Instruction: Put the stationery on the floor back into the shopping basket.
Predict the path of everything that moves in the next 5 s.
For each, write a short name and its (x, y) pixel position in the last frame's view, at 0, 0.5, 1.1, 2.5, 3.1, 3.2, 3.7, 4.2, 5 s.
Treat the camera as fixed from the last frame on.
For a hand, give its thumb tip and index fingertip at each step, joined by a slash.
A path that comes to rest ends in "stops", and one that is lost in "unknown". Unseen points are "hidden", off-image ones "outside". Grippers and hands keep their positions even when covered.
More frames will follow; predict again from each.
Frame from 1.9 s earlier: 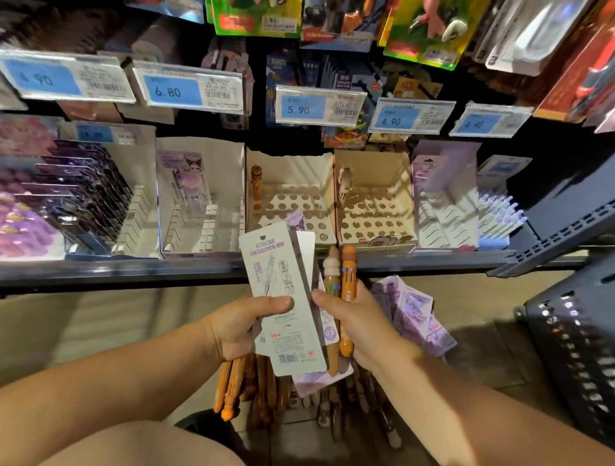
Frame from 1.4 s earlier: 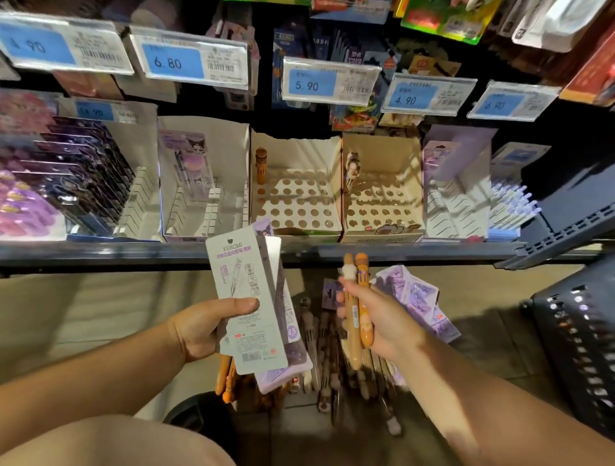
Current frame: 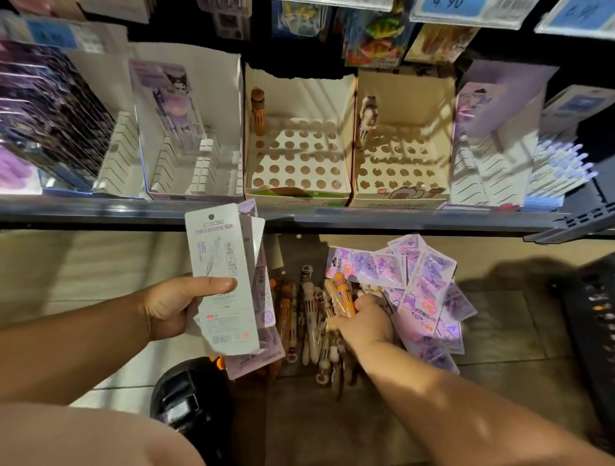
orange multicolor pen: (346, 298) (354, 295) (288, 312) hidden hidden hidden hidden hidden hidden
Kuromi pen blister pack: (222, 279) (202, 288) (152, 311) (288, 255) (283, 249) (286, 258) (292, 251) (281, 258) (198, 260)
Kuromi pen blister pack: (252, 226) (231, 241) (180, 275) hidden (252, 211) (253, 227) (243, 266) (197, 269) (102, 290)
pink corner clip pack: (258, 245) (235, 256) hidden hidden hidden hidden (262, 257) (233, 258) (132, 275)
purple corner clip pack: (259, 346) (234, 349) (187, 363) (305, 334) (297, 314) (295, 321) (236, 313) (202, 348) (131, 353)
left hand: (222, 307)/(249, 291) (199, 314)/(232, 298) (146, 333)/(176, 310) (234, 214)/(284, 240) (265, 214)/(295, 237) (263, 218)/(284, 234) (253, 248)/(259, 239) (197, 261)/(198, 248) (112, 281)/(112, 276)
right hand: (334, 315)/(352, 308) (342, 300)/(358, 305) (283, 311)/(292, 305) (292, 236)/(305, 220) (270, 222)/(280, 223) (253, 225)/(270, 224) (257, 275)/(256, 240) (239, 269)/(231, 254) (144, 283)/(148, 271)

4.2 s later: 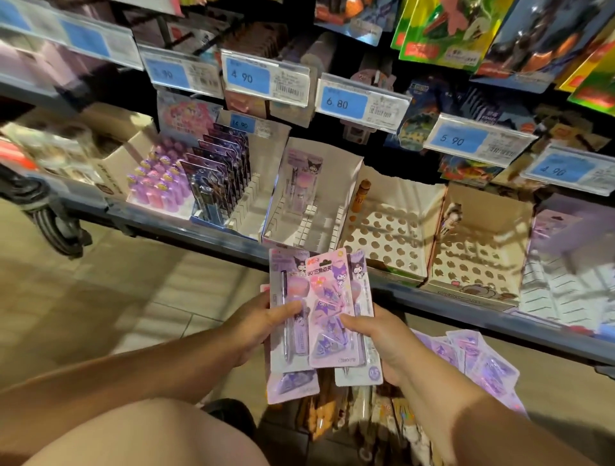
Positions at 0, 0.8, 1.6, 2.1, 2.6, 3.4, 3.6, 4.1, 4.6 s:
Kuromi pen blister pack: (361, 319) (285, 300) (261, 316) (252, 335) (243, 355) stops
Kuromi pen blister pack: (289, 309) (208, 305) (153, 310) (209, 309) (255, 304) (246, 329) (257, 333) stops
pink corner clip pack: (332, 308) (239, 297) (182, 310) (230, 308) (280, 294) (270, 318) (268, 314) (354, 314) (490, 378)
purple corner clip pack: (290, 380) (228, 366) (180, 367) (227, 369) (269, 367) (189, 328) (203, 321) (319, 320) (438, 371)
left hand: (302, 303)/(304, 293) (228, 301)/(230, 297) (182, 302)/(182, 298) (230, 297)/(233, 299) (268, 288)/(270, 297) (187, 303)/(188, 300) (200, 296)/(202, 290) (322, 279)/(315, 251) (466, 352)/(448, 299)
right hand: (337, 320)/(331, 305) (258, 310)/(258, 300) (260, 317)/(258, 313) (225, 299)/(233, 308) (281, 298)/(280, 291) (264, 320)/(266, 314) (267, 316)/(268, 312) (348, 317)/(342, 307) (471, 371)/(465, 358)

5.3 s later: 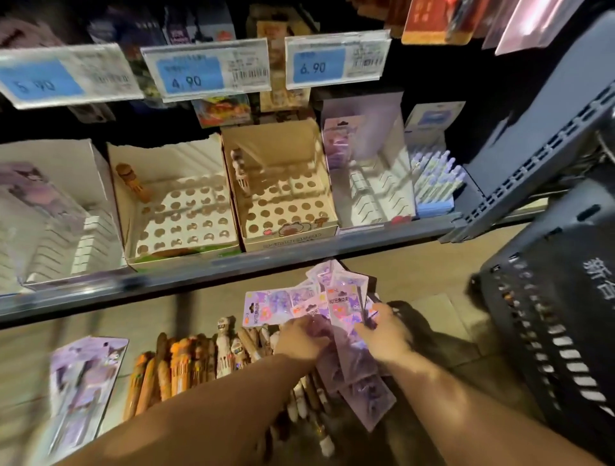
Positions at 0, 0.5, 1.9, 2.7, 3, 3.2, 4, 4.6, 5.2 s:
black shopping basket: (557, 303) (557, 303) outside outside outside outside (603, 317) (587, 302) (592, 304)
pink corner clip pack: (350, 331) (389, 360) hidden hidden hidden hidden hidden hidden hidden
purple corner clip pack: (327, 356) (347, 367) hidden hidden hidden hidden hidden hidden hidden
white-backed corner clip pack: hidden hidden (543, 426) (532, 417) (541, 438) (584, 442) (495, 313) (486, 313) (527, 355)
bunch of purple clip packs: hidden hidden (578, 335) (578, 335) (578, 335) (578, 335) (545, 300) (552, 319) (559, 339)
left hand: (327, 343)/(326, 334) (376, 304)/(366, 299) (432, 280)/(402, 277) (393, 314)/(365, 293) (403, 333)/(378, 307) (410, 343)/(378, 316) (403, 333)/(372, 308) (402, 328)/(374, 300) (402, 324)/(377, 304)
right hand: (357, 324)/(368, 310) (409, 269)/(414, 257) (456, 340)/(449, 310) (543, 425)/(570, 400) (537, 433)/(550, 426) (566, 435)/(572, 428) (512, 309)/(508, 270) (500, 333)/(499, 274) (529, 359)/(535, 327)

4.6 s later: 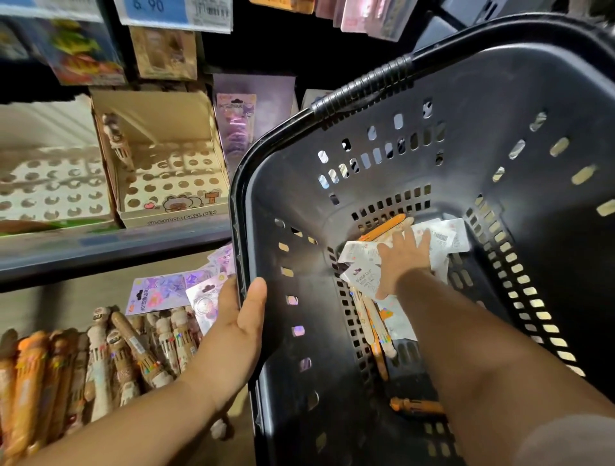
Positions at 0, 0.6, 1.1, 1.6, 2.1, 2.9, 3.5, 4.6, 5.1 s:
black shopping basket: (432, 255) (438, 257) (447, 263) (443, 266) (440, 264) outside outside (386, 273) (386, 273)
white-backed corner clip pack: (365, 276) (396, 309) (393, 334) (382, 348) (381, 333) (550, 266) outside outside (95, 292)
bunch of purple clip packs: (389, 259) (394, 275) (411, 299) (385, 297) (378, 283) outside hidden outside outside
left hand: (256, 274)/(245, 259) (259, 272)/(250, 264) (263, 271)/(253, 270) (270, 269)/(259, 268) (262, 269)/(254, 263) (446, 224)/(404, 218) (602, 144)/(477, 157) outside (1, 222)/outside
right hand: (381, 296)/(382, 246) (402, 315)/(408, 288) (398, 331)/(423, 317) (372, 340)/(393, 298) (367, 320)/(387, 306) (519, 249)/(510, 226) outside outside/(34, 221) (149, 256)/(141, 259)

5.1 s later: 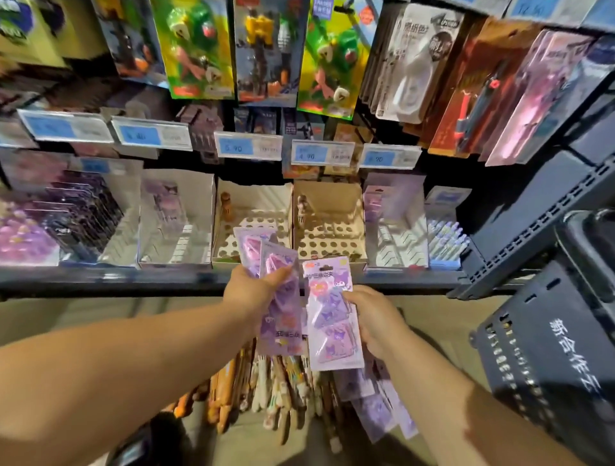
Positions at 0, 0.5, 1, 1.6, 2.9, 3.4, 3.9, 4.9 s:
black shopping basket: (555, 341) (555, 341) (555, 341) (555, 341) (555, 341) (555, 341) (555, 341) outside
white-backed corner clip pack: (332, 313) (406, 375) (390, 358) (400, 353) (400, 353) hidden hidden hidden
bunch of purple clip packs: (273, 290) (272, 320) (290, 335) (305, 328) (315, 321) (358, 341) (351, 334) (327, 315)
left hand: (290, 265)/(263, 275) (298, 296)/(283, 306) (322, 314)/(302, 313) (324, 311)/(307, 308) (327, 317)/(319, 328) (365, 350)/(356, 358) (372, 344)/(368, 349) (513, 317)/(465, 322)
right hand: (340, 297)/(332, 297) (412, 361)/(410, 363) (399, 357)/(397, 345) (321, 336)/(322, 325) (333, 344)/(328, 342) (380, 362)/(388, 364) (425, 320)/(425, 308) (519, 375)/(501, 347)

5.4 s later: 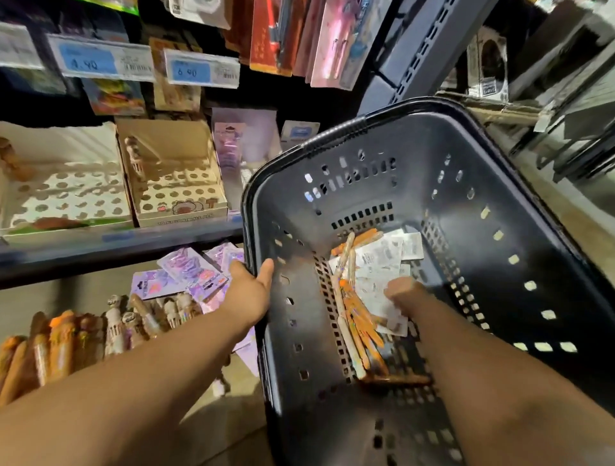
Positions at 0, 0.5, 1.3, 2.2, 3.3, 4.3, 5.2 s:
black shopping basket: (423, 283) (396, 260) (399, 257) (396, 254) (400, 262) (384, 242) (385, 240)
bunch of white-backed packs: (380, 293) (379, 286) (380, 283) (372, 281) (377, 277) (358, 271) (356, 275)
left hand: (266, 258)/(252, 269) (269, 255)/(254, 267) (275, 254)/(264, 269) (272, 256)/(257, 268) (268, 256)/(256, 269) (268, 257)/(258, 269) (272, 250)/(262, 260)
right hand: (391, 294)/(389, 286) (386, 282)/(408, 281) (378, 273)/(385, 267) (369, 293)/(379, 290) (388, 292)/(393, 294) (361, 281)/(372, 271) (364, 298)/(373, 283)

